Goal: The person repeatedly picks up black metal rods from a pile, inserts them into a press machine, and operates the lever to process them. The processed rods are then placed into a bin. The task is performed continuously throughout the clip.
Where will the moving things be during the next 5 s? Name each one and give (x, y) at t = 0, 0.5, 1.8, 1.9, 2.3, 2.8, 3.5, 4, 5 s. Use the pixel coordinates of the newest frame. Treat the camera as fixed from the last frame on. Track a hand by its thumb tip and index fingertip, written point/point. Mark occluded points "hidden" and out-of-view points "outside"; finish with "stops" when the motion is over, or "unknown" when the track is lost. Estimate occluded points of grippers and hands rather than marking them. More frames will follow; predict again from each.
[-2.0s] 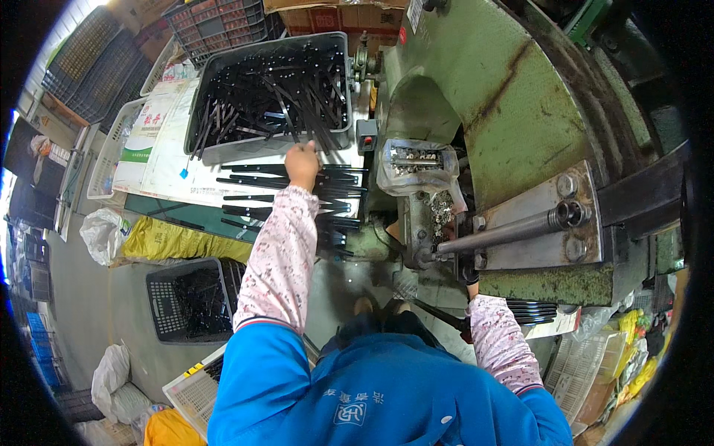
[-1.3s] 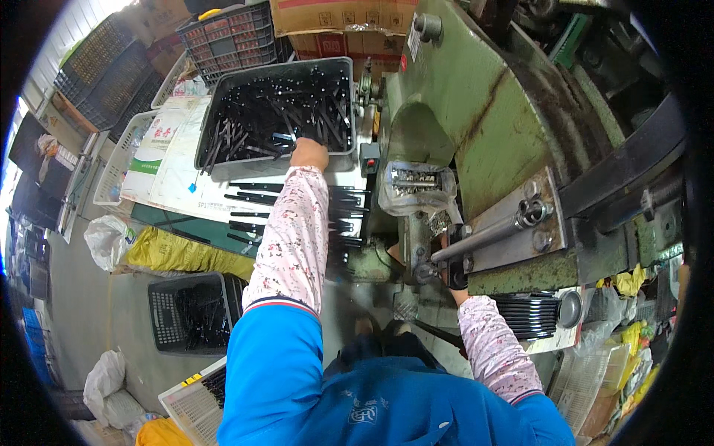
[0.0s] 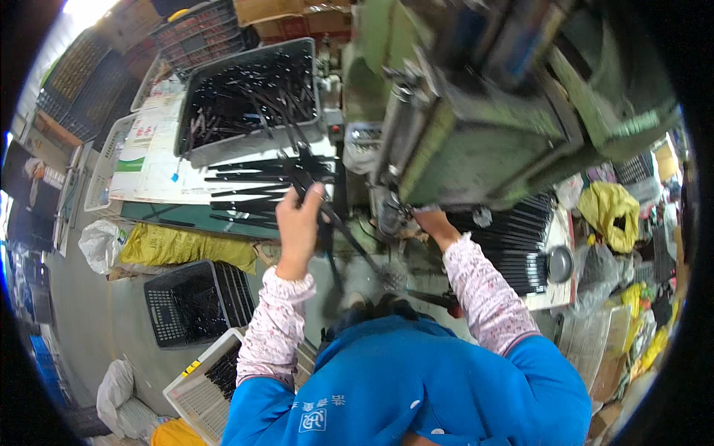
black hinged metal strip assembly: (312, 195) (387, 233) (384, 252) (360, 235) (377, 242) (373, 242) (395, 235) (323, 224) (326, 219)
black metal rod: hidden hidden (467, 237) (458, 236) (409, 232) (452, 234) (446, 254) (364, 234) (362, 214)
left hand: (317, 182)/(319, 187) (382, 205)/(384, 204) (392, 251)/(389, 231) (394, 248)/(391, 227) (329, 220)/(328, 220) (398, 274)/(396, 278) (420, 249)/(427, 250) (316, 216)/(327, 212) (320, 213)/(328, 218)
right hand: (408, 203)/(407, 189) (410, 215)/(412, 201) (414, 242)/(418, 234) (405, 249)/(410, 233) (401, 240)/(406, 225) (413, 229)/(416, 216) (421, 240)/(426, 229) (413, 213)/(413, 199) (412, 231)/(409, 218)

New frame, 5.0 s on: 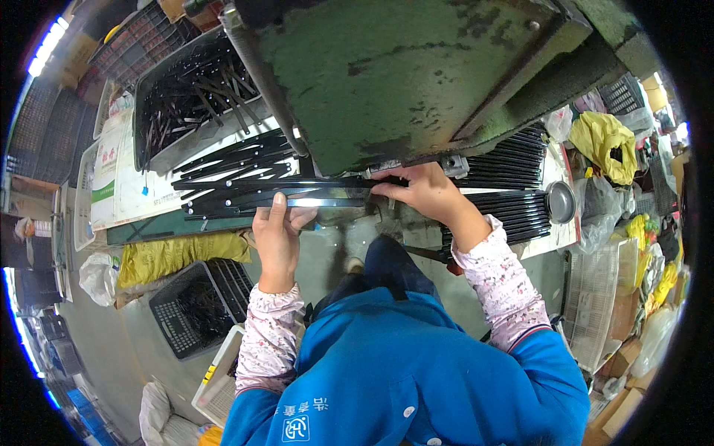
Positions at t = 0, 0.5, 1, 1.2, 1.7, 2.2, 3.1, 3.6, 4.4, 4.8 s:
black hinged metal strip assembly: (284, 198) (277, 204) (287, 193) (286, 191) (303, 193) (299, 190) (279, 192) (290, 194) (292, 202) (328, 191)
black metal rod: hidden hidden hidden hidden hidden (464, 190) (298, 213) (299, 202) (297, 210) (331, 197)
left hand: (277, 194)/(289, 196) (283, 199)/(288, 196) (317, 182)/(318, 167) (321, 184)/(318, 168) (316, 189)/(322, 181) (338, 214)/(348, 213) (301, 211)/(298, 198) (306, 203)/(316, 199) (302, 207)/(311, 195) (307, 146)/(318, 141)
right hand: (384, 193)/(378, 178) (393, 173)/(388, 160) (389, 161)/(386, 150) (390, 166)/(388, 152) (369, 204)/(354, 182) (422, 204)/(422, 194) (387, 191)/(392, 173) (382, 180)/(378, 161) (386, 162)/(383, 149) (399, 165)/(398, 150)

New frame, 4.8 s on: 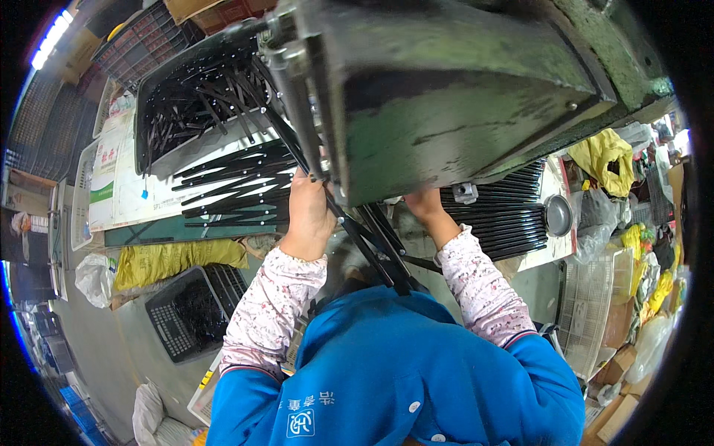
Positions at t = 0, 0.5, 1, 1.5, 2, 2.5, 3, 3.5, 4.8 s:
black hinged metal strip assembly: (331, 203) (309, 194) (305, 204) (314, 192) (281, 220) (248, 194) (248, 194) (248, 194) hidden
black hinged metal strip assembly: hidden hidden hidden (233, 110) (233, 110) (233, 113) (245, 179) (287, 256) (350, 225)
black metal rod: (335, 210) (312, 203) (307, 216) (320, 202) (283, 228) (249, 197) (249, 197) (249, 197) hidden
left hand: (314, 160)/(324, 155) (312, 184)/(306, 168) (320, 201)/(303, 194) (330, 190)/(335, 185) (266, 213)/(279, 216) (248, 125)/(259, 133) (301, 230)/(305, 226) (294, 220)/(300, 216) (288, 210)/(285, 205)
right hand: (400, 178)/(399, 163) (370, 208)/(367, 192) (383, 205)/(386, 193) (402, 173)/(396, 154) (400, 175)/(402, 160) (415, 186)/(414, 176) (322, 238)/(320, 230) (356, 273)/(354, 264) (422, 202)/(421, 196)

